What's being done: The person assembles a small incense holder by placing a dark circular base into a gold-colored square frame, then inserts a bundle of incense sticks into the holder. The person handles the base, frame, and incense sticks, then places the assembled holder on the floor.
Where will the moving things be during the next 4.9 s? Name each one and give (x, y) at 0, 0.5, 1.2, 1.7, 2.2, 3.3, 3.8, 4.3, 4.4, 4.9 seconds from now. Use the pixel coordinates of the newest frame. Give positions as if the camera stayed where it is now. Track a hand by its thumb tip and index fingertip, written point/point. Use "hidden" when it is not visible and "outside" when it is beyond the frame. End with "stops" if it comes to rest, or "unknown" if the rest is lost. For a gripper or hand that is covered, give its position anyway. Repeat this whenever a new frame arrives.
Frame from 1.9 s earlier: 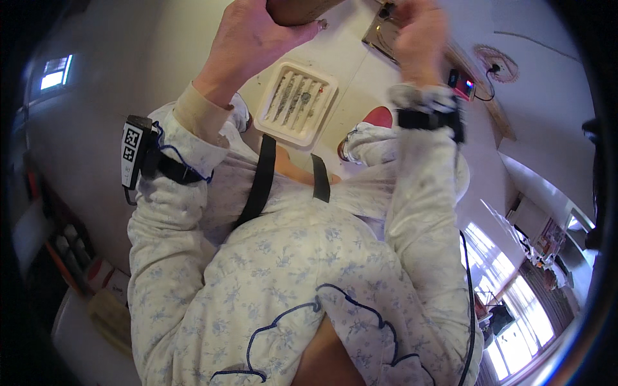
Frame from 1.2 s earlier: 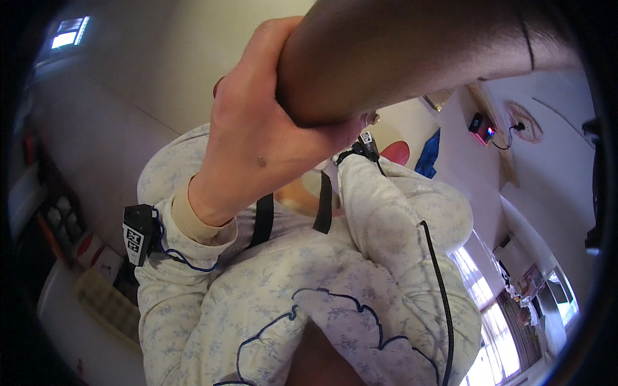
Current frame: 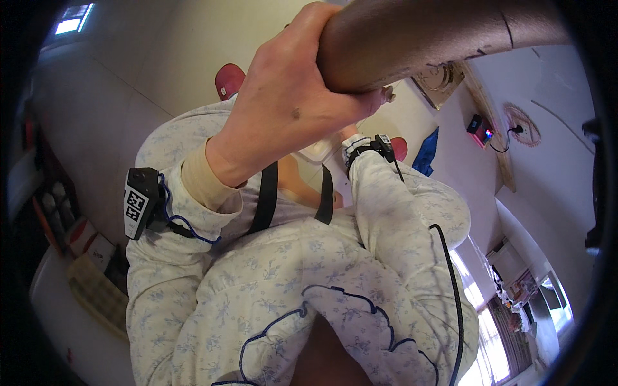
brown cardboard incense tube: (425, 37) (414, 42) (381, 6) outside outside (325, 24) stops
small dark round incense holder: hidden hidden hidden hidden hidden (369, 176) (376, 142) stops
left hand: (371, 100)/(355, 27) (367, 103)/(353, 30) (341, 79)/(319, 23) (353, 33)/(338, 10) (340, 20)/(328, 5) (351, 191)/(361, 156) (366, 159)/(369, 132) (362, 155)/(366, 129) (360, 154)/(367, 128) (366, 153)/(369, 127)
right hand: (323, 115)/(323, 110) (327, 110)/(326, 113) (302, 104)/(304, 97) (334, 111)/(332, 105) (338, 95)/(337, 93) (381, 168)/(377, 157) (387, 138)/(375, 141) (383, 134)/(371, 145) (381, 135)/(369, 145) (393, 146)/(389, 138)

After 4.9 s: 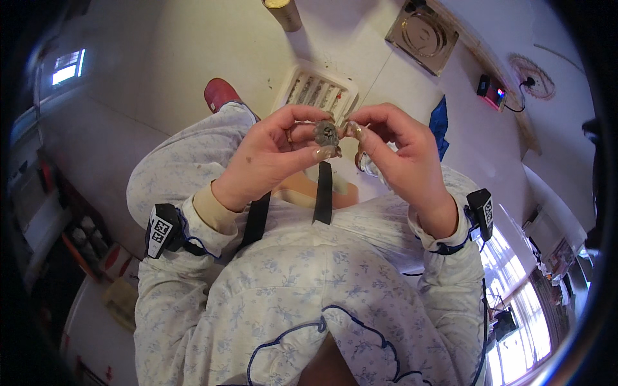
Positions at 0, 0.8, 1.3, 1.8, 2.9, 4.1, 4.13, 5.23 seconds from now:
small dark round incense holder: (326, 134) (331, 141) (331, 143) (324, 141) (321, 124) (304, 143) (316, 135) hidden
left hand: (322, 151)/(326, 117) (328, 160)/(329, 121) (328, 160)/(330, 125) (321, 159)/(322, 123) (318, 141)/(320, 111) (332, 147)/(335, 110) (335, 146)/(339, 110) (412, 198)/(431, 136)
right hand: (358, 134)/(352, 125) (348, 152)/(348, 138) (350, 150)/(346, 141) (346, 149)/(346, 144) (343, 129)/(339, 112) (356, 122)/(348, 119) (361, 121)/(351, 119) (412, 142)/(400, 159)

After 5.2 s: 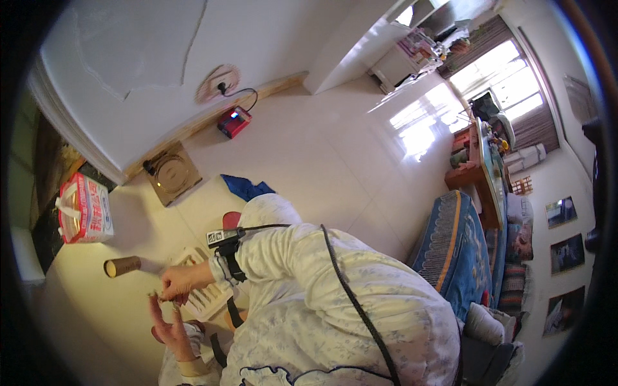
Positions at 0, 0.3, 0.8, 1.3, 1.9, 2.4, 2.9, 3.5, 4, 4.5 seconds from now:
small dark round incense holder: hidden hidden (173, 327) (179, 328) (177, 328) (179, 321) (178, 324) (184, 320) (183, 318) hidden
left hand: (183, 309)/(155, 292) (183, 329)/(171, 317) (180, 343)/(167, 333) (189, 338)/(176, 334) (186, 335)/(177, 334) (188, 334)/(182, 335) (188, 332)/(179, 333) (192, 332)/(184, 335) (189, 332)/(186, 333) (190, 339)/(182, 336)
right hand: (162, 297)/(173, 300) (168, 315)/(173, 319) (164, 313)/(171, 317) (170, 323)/(170, 319) (171, 326)/(178, 327) (174, 312)/(186, 313) (172, 318)/(177, 320) (179, 311)/(182, 311) (183, 311)/(185, 308) (181, 326)/(181, 322)

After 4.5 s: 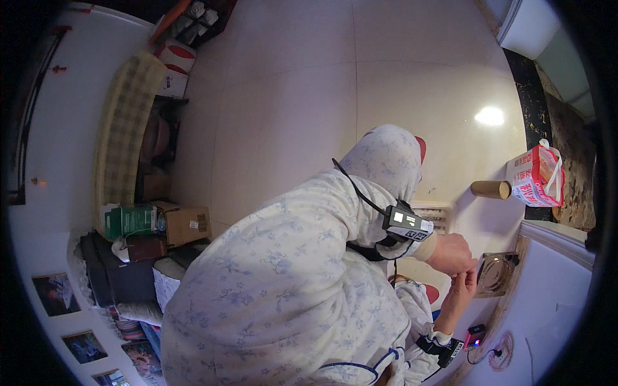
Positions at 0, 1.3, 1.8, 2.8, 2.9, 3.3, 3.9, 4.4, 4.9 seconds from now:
left hand: (456, 273)/(460, 263) (462, 245)/(476, 236) (465, 257)/(478, 247) (468, 248)/(486, 242) (468, 246)/(486, 240) (467, 245)/(482, 238) (468, 250)/(481, 241) (467, 253)/(480, 245) (466, 252)/(479, 246)
right hand: (464, 267)/(463, 264) (479, 249)/(474, 246) (484, 252)/(479, 246) (471, 250)/(482, 242) (471, 249)/(482, 244) (473, 251)/(485, 245) (478, 252)/(481, 244) stops

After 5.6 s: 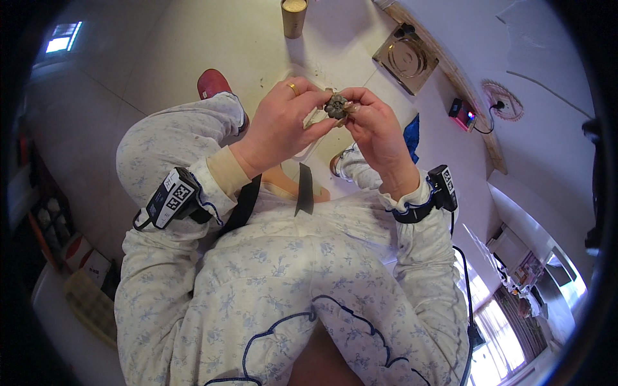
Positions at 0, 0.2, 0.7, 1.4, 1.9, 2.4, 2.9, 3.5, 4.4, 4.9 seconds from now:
small dark round incense holder: (337, 106) (337, 107) (335, 107) (331, 103) (332, 107) (327, 100) (316, 102) (326, 105) (335, 106) (321, 108)
left hand: (329, 122)/(330, 100) (327, 123)/(330, 97) (329, 122)/(329, 101) (326, 119)/(324, 95) (325, 119)/(319, 102) (318, 115)/(320, 93) (313, 119)/(313, 104) (280, 90)/(305, 97) (304, 106)/(310, 96) (317, 121)/(316, 99)
right hand: (348, 104)/(339, 95) (343, 106)/(336, 96) (341, 109)/(335, 98) (343, 105)/(334, 94) (343, 109)/(330, 97) (325, 114)/(330, 91) (317, 109)/(311, 102) (312, 107)/(320, 105) (349, 94)/(322, 102) (339, 94)/(321, 99)

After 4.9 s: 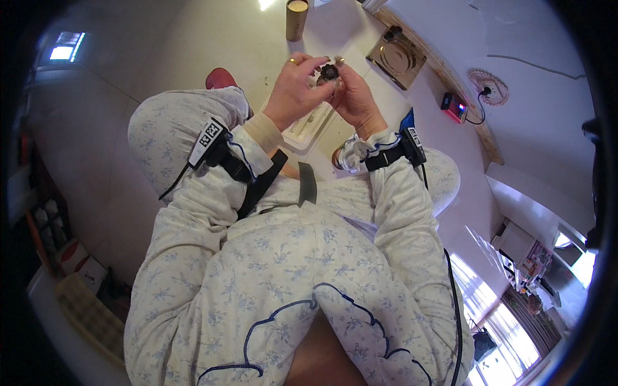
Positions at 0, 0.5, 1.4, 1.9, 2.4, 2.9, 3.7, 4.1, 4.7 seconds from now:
small dark round incense holder: (329, 72) (332, 58) (342, 92) (433, 36) (382, 43) (350, 44) (346, 61) (355, 47) (342, 57)
left hand: (326, 82)/(325, 63) (335, 66)/(332, 46) (343, 102)/(343, 77) (338, 66)/(352, 40) (333, 74)/(341, 58) (329, 82)/(336, 66) (324, 87)/(332, 72) stops
right hand: (344, 61)/(328, 68) (352, 60)/(349, 66) (346, 109)/(355, 77) (431, 43)/(436, 34) (378, 44)/(385, 39) (348, 50)/(355, 41) (344, 67)/(349, 58) (357, 51)/(357, 45) (352, 65)/(352, 58)

